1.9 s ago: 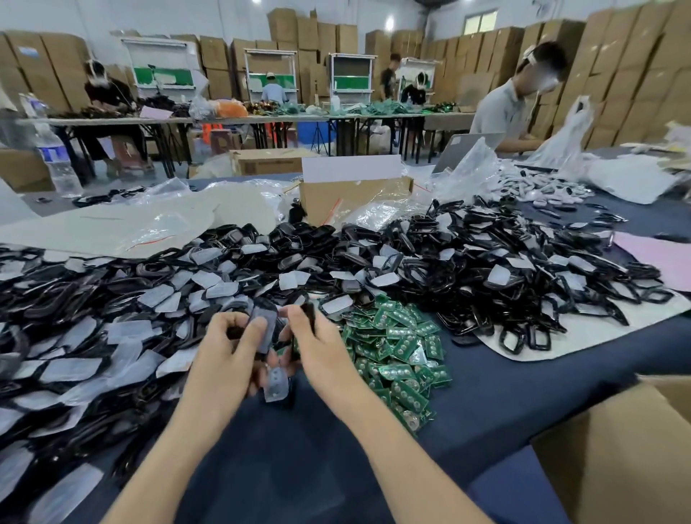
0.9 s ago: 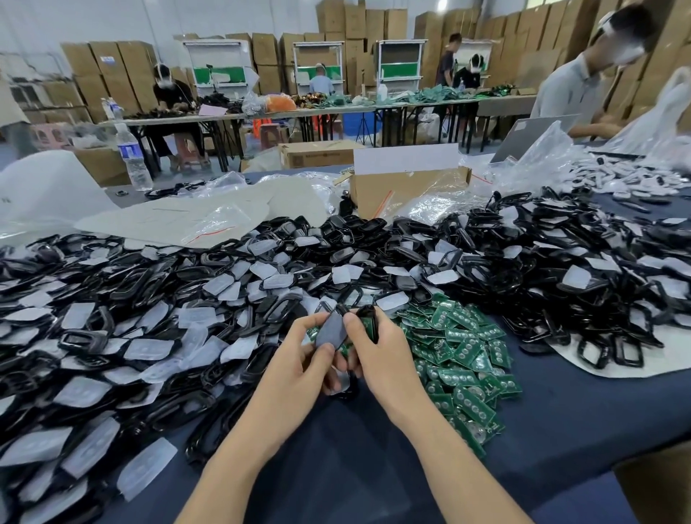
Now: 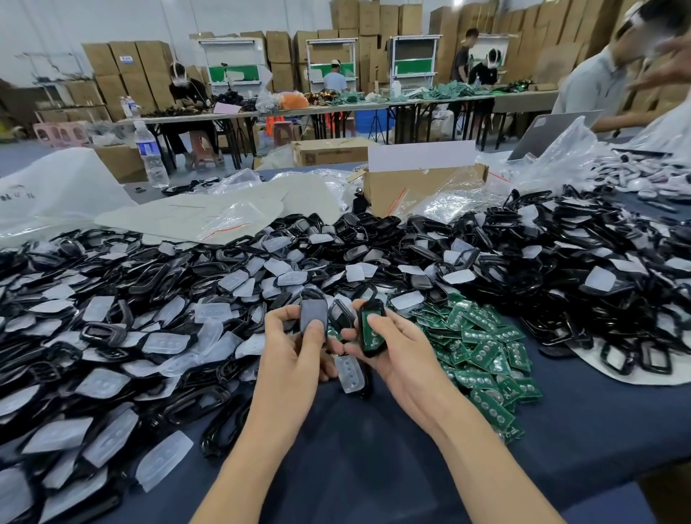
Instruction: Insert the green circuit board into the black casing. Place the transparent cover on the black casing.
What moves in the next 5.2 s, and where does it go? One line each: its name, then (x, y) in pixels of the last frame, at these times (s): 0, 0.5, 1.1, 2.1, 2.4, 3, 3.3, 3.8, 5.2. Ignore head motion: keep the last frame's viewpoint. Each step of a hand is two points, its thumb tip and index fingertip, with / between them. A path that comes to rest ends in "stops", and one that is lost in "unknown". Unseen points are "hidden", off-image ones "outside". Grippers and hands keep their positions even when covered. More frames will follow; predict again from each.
black casing half with translucent pad: (313, 316) (325, 318) (340, 321) (351, 331) (354, 330) stops
left hand: (316, 321)/(310, 314) (328, 326)/(322, 318) (343, 336)/(336, 326) (342, 340)/(352, 300) (354, 350)/(359, 299) (359, 341)/(353, 330) (359, 343)/(354, 334) (355, 338)/(350, 332) (352, 340)/(347, 333)
right hand: (367, 315)/(349, 308) (366, 316)/(355, 314) (359, 321)/(359, 323) (353, 318)/(344, 323) (357, 315)/(347, 322) (371, 307)/(355, 313) (373, 308)/(355, 313) (368, 307)/(351, 311) (371, 310)/(346, 322)

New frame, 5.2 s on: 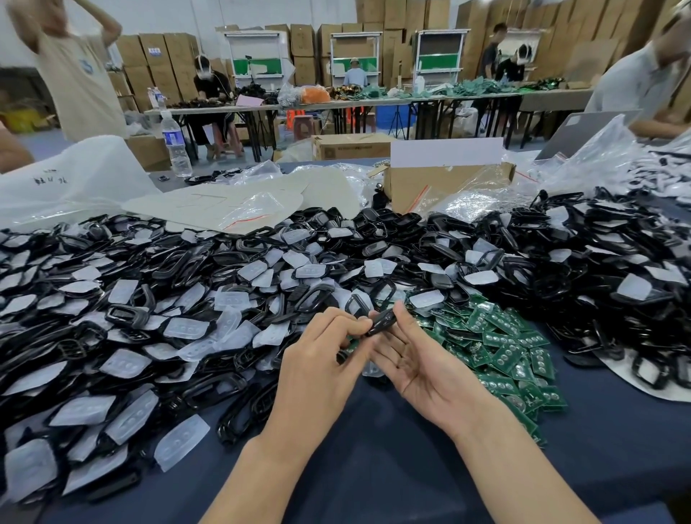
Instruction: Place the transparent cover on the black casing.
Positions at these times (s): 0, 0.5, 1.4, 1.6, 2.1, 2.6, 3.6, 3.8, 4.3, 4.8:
left hand: (372, 336)/(366, 328) (380, 327)/(370, 314) (375, 331)/(366, 330) (374, 321)/(375, 323) (351, 311)/(367, 335) (350, 312)/(358, 332) (360, 327)/(367, 319) (352, 327)/(360, 324) (364, 323)/(366, 311) (367, 324)/(366, 306)
right hand: (391, 307)/(365, 318) (392, 304)/(370, 315) (387, 307)/(364, 316) (390, 305)/(370, 314) (381, 303)/(369, 292) (379, 315)/(368, 290) (380, 322)/(372, 313) (377, 324)/(371, 316) (408, 303)/(377, 288) (398, 307)/(370, 292)

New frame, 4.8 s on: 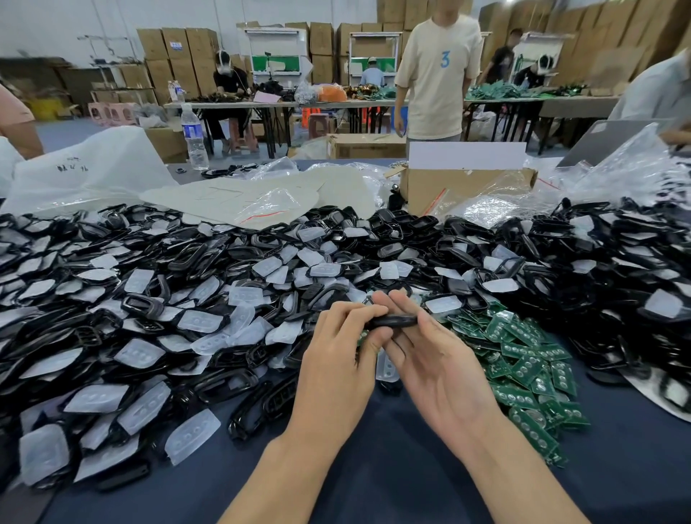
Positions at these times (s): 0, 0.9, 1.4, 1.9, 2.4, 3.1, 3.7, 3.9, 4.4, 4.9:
black casing half with translucent pad: (392, 320) (364, 305) (359, 307) (363, 297) (346, 267) (348, 275) (351, 271) (353, 276) (358, 277) (359, 269)
black casing with green circuit board: (393, 321) (364, 305) (359, 307) (363, 297) (346, 267) (348, 275) (351, 271) (353, 276) (358, 277) (359, 269)
left hand: (385, 327)/(384, 309) (361, 317)/(365, 281) (350, 320)/(362, 290) (356, 308)/(364, 283) (339, 278)/(346, 260) (336, 265)/(351, 268) (342, 276)/(352, 259) (341, 280)/(354, 260) (337, 282)/(363, 260) (352, 272)/(356, 267)
right hand: (417, 312)/(388, 295) (369, 295)/(348, 283) (365, 298)/(344, 286) (378, 284)/(358, 270) (365, 260)/(349, 247) (363, 267)/(354, 251) (377, 260)/(344, 257) (372, 265)/(341, 261) (374, 272)/(351, 266) (365, 268)/(356, 250)

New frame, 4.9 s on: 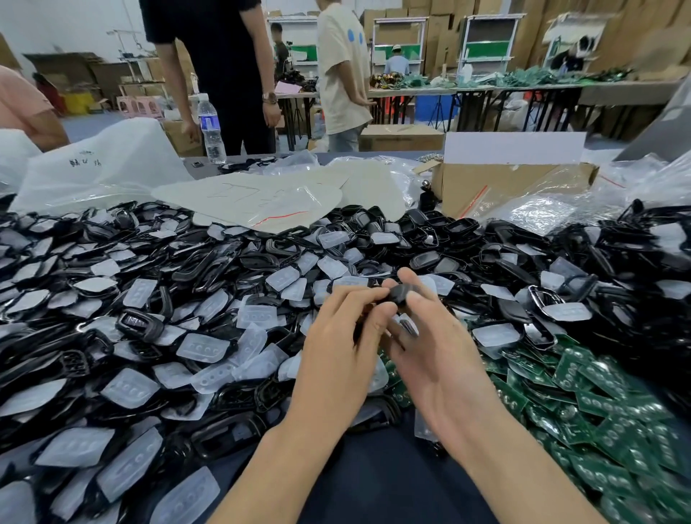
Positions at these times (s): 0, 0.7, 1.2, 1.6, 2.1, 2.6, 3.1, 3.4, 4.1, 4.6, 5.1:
black casing half with translucent pad: (396, 295) (394, 300) (392, 303) (388, 308) (389, 307) (507, 295) hidden hidden hidden hidden hidden
black casing with green circuit board: (396, 295) (394, 300) (392, 303) (388, 308) (389, 307) (507, 295) hidden hidden hidden hidden hidden
left hand: (388, 300)/(391, 291) (380, 311)/(395, 277) (390, 312)/(396, 280) (385, 313)/(385, 297) (364, 311)/(379, 297) (491, 307)/(500, 286) unknown
right hand: (405, 296)/(392, 270) (388, 309)/(379, 272) (400, 297)/(376, 282) (404, 296)/(378, 298) (406, 295)/(367, 292) (539, 284)/(490, 287) unknown

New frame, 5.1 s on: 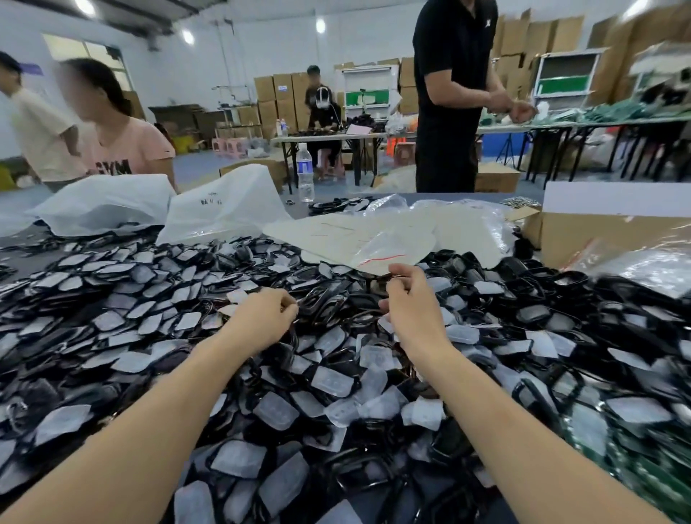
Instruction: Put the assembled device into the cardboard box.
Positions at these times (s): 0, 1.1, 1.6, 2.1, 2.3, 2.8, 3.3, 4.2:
black casing half with translucent pad: hidden (341, 325) (459, 325) (516, 380) (521, 396) (558, 509) outside outside
left hand: (293, 304)/(294, 307) (339, 318)/(339, 314) (464, 332)/(466, 327) (508, 380)/(528, 372) (514, 397)/(539, 388) (540, 500)/(539, 478) (618, 473)/(599, 465) (493, 314)/(497, 301)
right hand: (394, 278)/(387, 264) (477, 284)/(468, 268) (475, 321)/(469, 317) (525, 367)/(519, 363) (527, 381)/(524, 378) (586, 374)/(578, 368) outside/(684, 344) (606, 308)/(590, 300)

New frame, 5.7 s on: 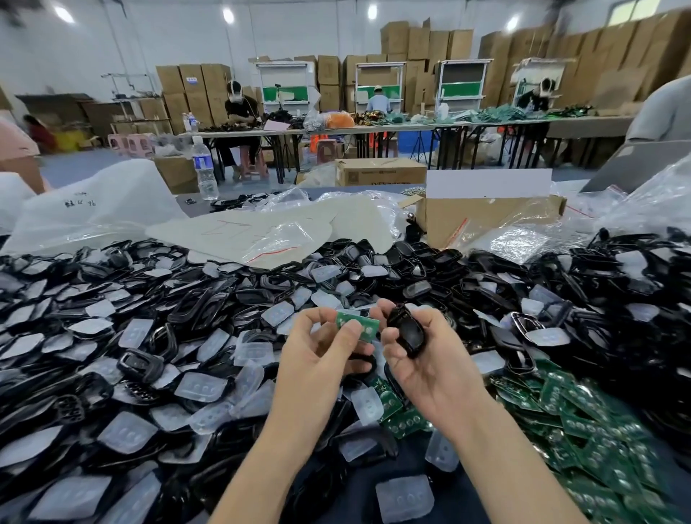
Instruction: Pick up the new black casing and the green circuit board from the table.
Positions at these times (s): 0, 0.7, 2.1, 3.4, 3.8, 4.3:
green circuit board: (357, 326) (345, 321) (346, 327) stops
black plastic casing: (407, 330) (394, 330) (355, 319) (344, 320) stops
left hand: (354, 324)/(342, 321) (340, 322)/(330, 319) (343, 325)/(340, 319) (338, 322)/(318, 309) (339, 322)/(323, 301) (338, 323)/(325, 307)
right hand: (400, 311)/(376, 305) (392, 310)/(378, 298) (363, 329)/(367, 316) (350, 330)/(359, 322) (353, 330)/(361, 322) (360, 334)/(361, 319)

